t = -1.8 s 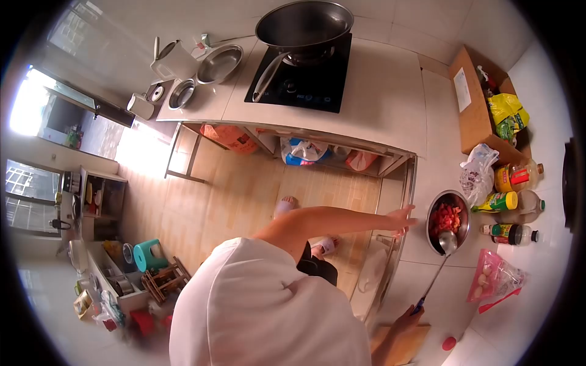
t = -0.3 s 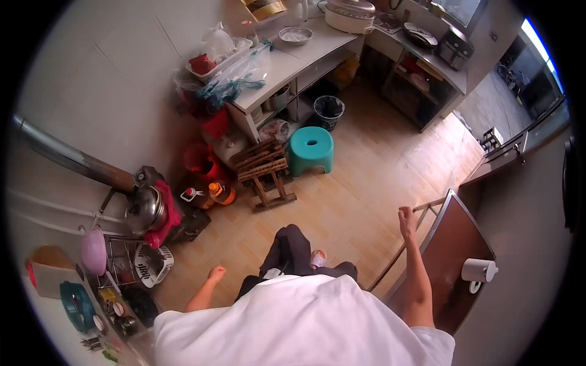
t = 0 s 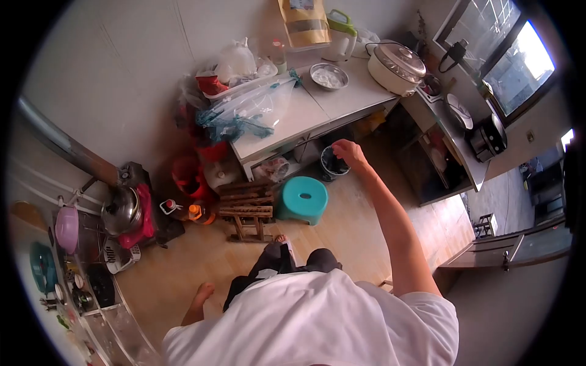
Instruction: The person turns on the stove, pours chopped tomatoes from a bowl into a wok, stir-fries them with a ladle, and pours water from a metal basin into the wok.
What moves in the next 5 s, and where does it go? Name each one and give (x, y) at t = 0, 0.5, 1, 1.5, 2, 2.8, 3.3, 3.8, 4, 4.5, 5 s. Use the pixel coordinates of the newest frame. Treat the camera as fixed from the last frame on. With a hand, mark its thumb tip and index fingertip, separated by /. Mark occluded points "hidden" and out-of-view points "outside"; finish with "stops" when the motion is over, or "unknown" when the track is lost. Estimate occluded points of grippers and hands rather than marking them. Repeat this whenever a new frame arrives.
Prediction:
steel bowl of flour: (329, 77) (327, 75) (333, 186) outside outside outside stops
left hand: (214, 288)/(213, 288) (299, 325)/(299, 324) unknown
right hand: (337, 148)/(336, 147) (341, 84)/(339, 89) unknown

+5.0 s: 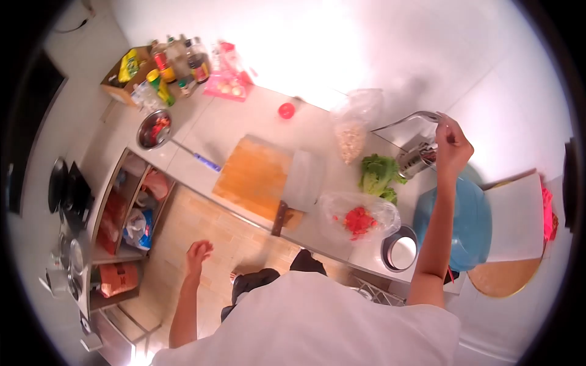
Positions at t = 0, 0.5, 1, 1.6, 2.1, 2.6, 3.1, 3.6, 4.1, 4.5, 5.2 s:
long steel ladle with blue handle: (187, 150) (187, 150) (187, 150) (187, 150) (183, 143) (188, 145) (169, 140) (163, 133) (183, 142) (196, 138) (194, 143)
small metal spoon: (406, 119) (95, 281) (59, 294) (61, 281) (65, 274) stops
left hand: (203, 246)/(207, 244) (101, 297)/(105, 294) (84, 297)/(84, 296) (79, 293)/(80, 292) (93, 301)/(99, 303) (129, 165)/(135, 164) (114, 178)/(118, 178) (75, 204)/(71, 211) (78, 209)/(73, 210) stops
right hand: (435, 123)/(434, 116) (91, 252)/(89, 250) (109, 232)/(111, 235) (113, 228)/(116, 230) (175, 165)/(174, 154) (175, 167)/(179, 164) (151, 163)/(153, 169) (146, 155)/(148, 162) (166, 164)/(167, 167) (178, 164)/(181, 166) (176, 168)/(179, 170)

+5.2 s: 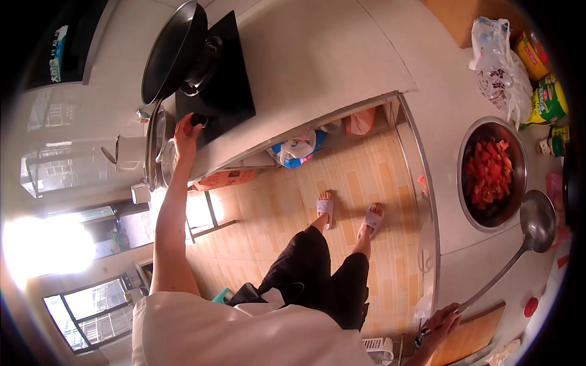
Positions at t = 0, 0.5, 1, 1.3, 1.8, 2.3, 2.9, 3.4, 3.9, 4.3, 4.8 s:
long steel ladle with blue handle: (494, 279) (495, 279) (497, 278) (501, 281) (490, 340) hidden (162, 269) outside outside outside outside
deep steel tomato bowl: (492, 174) (492, 174) (492, 174) (492, 174) (493, 175) hidden (81, 144) (96, 276) outside outside outside
left hand: (200, 126)/(193, 115) (200, 124)/(192, 116) (200, 124)/(191, 117) (228, 139)/(205, 127) (462, 180)/(462, 159) (86, 315)/(88, 299) (92, 160)/(95, 163) (90, 239)/(90, 240) outside outside outside
right hand: (455, 314)/(453, 304) (455, 315)/(451, 305) (456, 315)/(453, 305) (458, 318)/(452, 310) (440, 365)/(441, 353) unknown

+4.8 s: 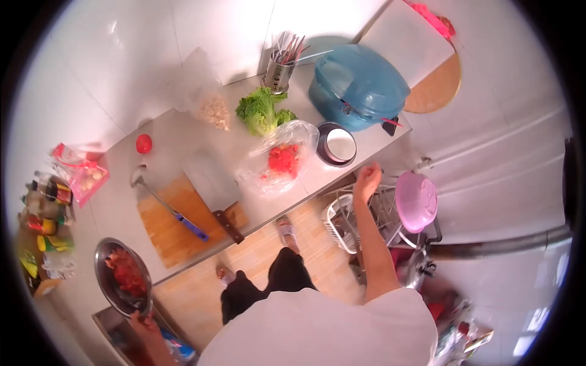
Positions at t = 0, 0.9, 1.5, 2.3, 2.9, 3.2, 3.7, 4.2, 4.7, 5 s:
long steel ladle with blue handle: (166, 205) (166, 205) (166, 205) (166, 205) (166, 205) (166, 205) (166, 205) (165, 200) (88, 231) (66, 313)
deep steel tomato bowl: (123, 277) (170, 267) (162, 270) (173, 295) (174, 301) (171, 305) (174, 334) outside hidden hidden
black smartphone: (390, 126) (390, 134) (446, 65) (417, 5) (399, 100) (389, 134) hidden hidden hidden hidden
left hand: (134, 310)/(137, 310) (192, 298)/(193, 299) (185, 303)/(181, 300) (195, 318)/(194, 319) (200, 325)/(200, 326) (199, 331)/(201, 330) (205, 349)/(206, 348) outside unknown
right hand: (361, 169)/(371, 162) (383, 130)/(387, 134) (439, 81)/(456, 71) (409, 22)/(433, 10) (385, 106)/(393, 102) (378, 123)/(382, 121) (335, 157)/(338, 157) (191, 232)/(190, 219) (99, 272)/(100, 265) (86, 342)/(91, 341)

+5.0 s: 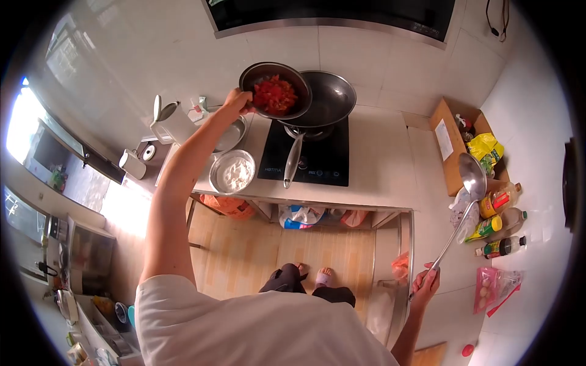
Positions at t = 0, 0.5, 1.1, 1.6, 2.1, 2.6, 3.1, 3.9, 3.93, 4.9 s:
long steel ladle with blue handle: (454, 234) (429, 292) (438, 250) (417, 176) (327, 93) (329, 85) (320, 95) (347, 110) (359, 106) (462, 203)
deep steel tomato bowl: (276, 91) (323, 97) (260, 87) (272, 104) (292, 78) (285, 64) (294, 60) (254, 60) (261, 61) (446, 286)
left hand: (251, 97)/(253, 100) (309, 90)/(318, 70) (241, 96)/(244, 98) (246, 107)/(249, 111) (268, 88)/(256, 63) (264, 75)/(255, 49) (264, 71)/(268, 42) (244, 84)/(244, 80) (248, 89)/(247, 83) (401, 286)/(399, 271)
right hand: (435, 272)/(426, 269) (392, 325)/(386, 322) (418, 318)/(424, 302) (426, 265)/(437, 244) (345, 143)/(349, 118) (352, 134)/(354, 111) (344, 137)/(343, 117) (355, 141)/(349, 138) (367, 144)/(358, 140) (461, 284)/(471, 267)

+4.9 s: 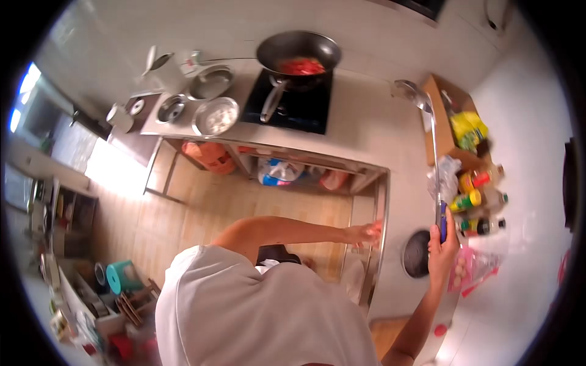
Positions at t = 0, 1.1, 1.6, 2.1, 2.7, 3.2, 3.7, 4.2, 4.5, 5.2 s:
long steel ladle with blue handle: (436, 156) (291, 56) (291, 49) (297, 52) (306, 61) (311, 58) (292, 57) (291, 66) stops
left hand: (372, 238)/(371, 224) (189, 180)/(194, 180) (189, 166)/(193, 166) (187, 173)/(191, 173) (186, 200)/(190, 201) (195, 184)/(199, 185) (195, 179)/(200, 179) (193, 228)/(197, 229) (201, 248)/(205, 248) (200, 242)/(205, 242)
right hand: (435, 227)/(444, 211) (309, 63)/(311, 56) (310, 57)/(310, 49) (320, 56)/(318, 49) (317, 64)/(321, 64) (325, 60)/(329, 59) (315, 64)/(306, 53) (297, 117)/(293, 105) (276, 111)/(276, 101) (275, 111)/(276, 102)

